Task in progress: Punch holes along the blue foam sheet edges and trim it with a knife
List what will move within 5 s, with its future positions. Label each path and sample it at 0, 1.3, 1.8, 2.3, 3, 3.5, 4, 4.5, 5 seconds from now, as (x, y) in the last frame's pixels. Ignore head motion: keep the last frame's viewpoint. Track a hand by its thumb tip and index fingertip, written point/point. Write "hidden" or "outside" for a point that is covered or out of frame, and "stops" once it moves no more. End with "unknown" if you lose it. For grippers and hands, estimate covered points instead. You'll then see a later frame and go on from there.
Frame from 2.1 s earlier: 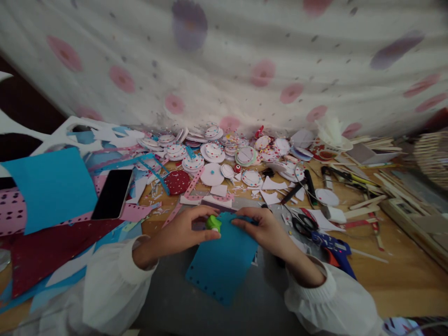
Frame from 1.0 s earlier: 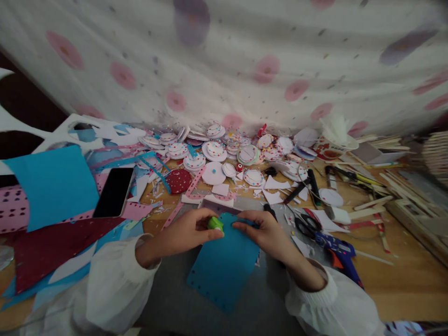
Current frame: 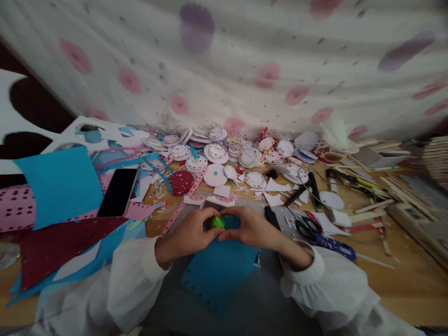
green craft hole punch: (218, 223) (220, 227) (220, 232) (219, 231) (220, 231) (207, 232) (202, 240) (218, 225) (230, 212)
blue foam sheet with punched edges: (218, 264) (222, 265) (226, 270) (225, 262) (230, 267) (230, 263) (228, 275) (231, 265) (224, 255)
left hand: (221, 230)/(223, 224) (222, 235)/(226, 227) (227, 244)/(223, 237) (226, 242)/(223, 233) (228, 243)/(227, 234) (213, 242)/(213, 230) (207, 252)/(210, 237) (218, 242)/(229, 220) (210, 224)/(209, 218)
right hand: (216, 239)/(215, 218) (221, 248)/(218, 218) (236, 236)/(232, 231) (231, 246)/(226, 218) (240, 242)/(233, 232) (244, 226)/(240, 226) (272, 234)/(265, 218) (218, 232)/(216, 216) (232, 217)/(230, 205)

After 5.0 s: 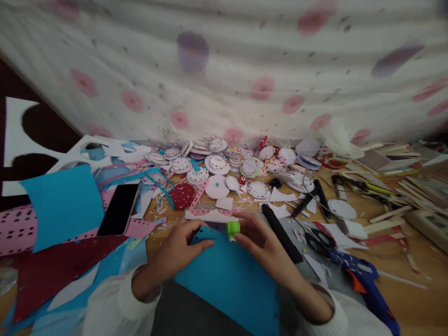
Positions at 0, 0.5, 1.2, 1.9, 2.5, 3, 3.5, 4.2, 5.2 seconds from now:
green craft hole punch: (233, 229) (233, 219) (236, 241) (253, 243) (252, 243) (251, 243) (251, 242) (250, 244) (251, 233)
blue foam sheet with punched edges: (230, 278) (214, 275) (219, 274) (227, 262) (228, 263) (228, 263) (226, 262) (226, 264) (232, 277)
left hand: (213, 241)/(212, 235) (212, 234)/(204, 239) (208, 229)/(201, 237) (117, 247)/(116, 230) (133, 218)/(111, 205) (119, 216)/(107, 207) (151, 189)/(134, 187) (150, 191)/(130, 180) (218, 235)/(204, 237)
right hand: (236, 235)/(233, 220) (226, 234)/(227, 219) (230, 252)/(228, 240) (246, 246)/(245, 237) (246, 246)/(243, 237) (246, 246)/(243, 239) (247, 245)/(243, 239) (247, 246)/(243, 239) (245, 247)/(243, 230)

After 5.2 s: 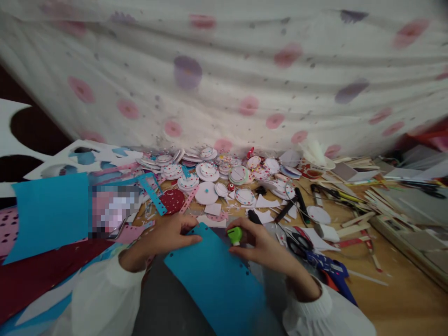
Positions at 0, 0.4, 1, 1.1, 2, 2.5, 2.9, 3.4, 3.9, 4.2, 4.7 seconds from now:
green craft hole punch: (235, 235) (221, 232) (217, 226) (218, 226) (218, 242) stops
blue foam sheet with punched edges: (216, 278) (212, 280) (197, 286) (195, 287) (201, 286) (205, 285) stops
left hand: (204, 238)/(192, 240) (196, 245)/(197, 241) (193, 256)/(208, 245) (191, 257)/(205, 248) (200, 250)/(186, 250) (204, 248)/(189, 250) stops
right hand: (230, 249)/(228, 233) (215, 247)/(217, 234) (217, 227)/(212, 234) (217, 225)/(212, 232) (213, 258)/(221, 247) stops

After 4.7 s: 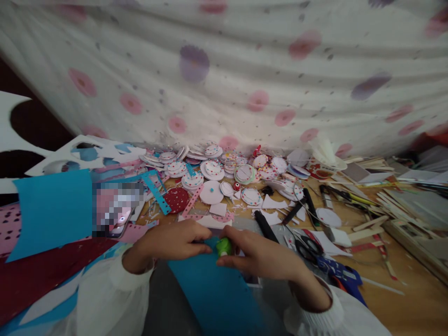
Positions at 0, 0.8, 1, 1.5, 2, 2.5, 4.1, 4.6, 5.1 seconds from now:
green craft hole punch: (224, 247) (223, 247) (223, 247) (224, 248) (221, 245) (218, 244) (215, 243) (219, 247) (218, 245)
blue foam sheet with punched edges: (214, 291) (213, 291) (213, 291) (213, 291) (212, 286) (208, 285) (210, 289) (203, 287) (204, 287)
left hand: (211, 251)/(198, 253) (212, 252)/(198, 254) (212, 252)/(198, 254) (213, 251)/(197, 253) (210, 249)/(197, 251) (207, 246)/(196, 249) (216, 269)/(222, 229) (197, 244)/(206, 236) (194, 245)/(208, 235)
right hand: (218, 264)/(226, 252) (218, 265)/(224, 252) (218, 266)/(224, 252) (218, 266)/(222, 251) (215, 266)/(214, 245) (209, 261)/(212, 236) (215, 254)/(203, 241) (211, 266)/(211, 244) (213, 267)/(210, 241)

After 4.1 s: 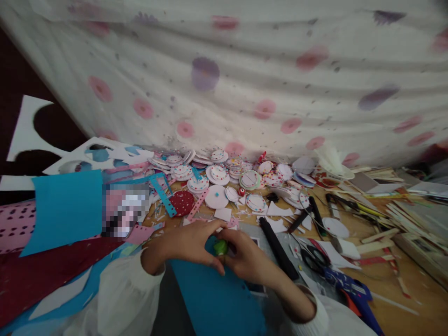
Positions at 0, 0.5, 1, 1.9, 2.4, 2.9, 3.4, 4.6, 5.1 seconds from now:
left hand: (223, 273)/(228, 233) (204, 247)/(212, 240) (201, 248)/(215, 239) (200, 250)/(215, 238) (209, 241)/(213, 240) (219, 272)/(219, 242) (219, 264)/(225, 231) (218, 267)/(229, 225) unknown
right hand: (221, 259)/(209, 244) (217, 270)/(217, 248) (219, 272)/(216, 245) (220, 253)/(217, 241) (220, 255)/(219, 246) (222, 259)/(216, 246) (221, 253)/(216, 240) (223, 258)/(217, 243) (223, 261)/(214, 242)

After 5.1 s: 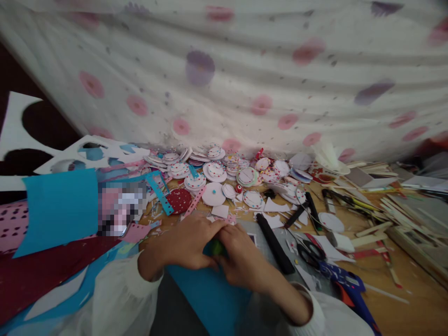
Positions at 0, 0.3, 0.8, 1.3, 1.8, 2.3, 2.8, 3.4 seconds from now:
green craft hole punch: (216, 248) (219, 245) (225, 244) (222, 247) (220, 248) (220, 248) (219, 249) (244, 241)
blue foam sheet with punched edges: (214, 289) (215, 288) (210, 280) (210, 280) (210, 281) (210, 280) (210, 285) (204, 270)
right hand: (219, 257)/(211, 239) (219, 255)/(211, 238) (224, 258)/(223, 246) (221, 260)/(218, 245) (220, 260)/(219, 247) (221, 260)/(220, 246) (222, 258)/(217, 246) (242, 247)/(236, 238)

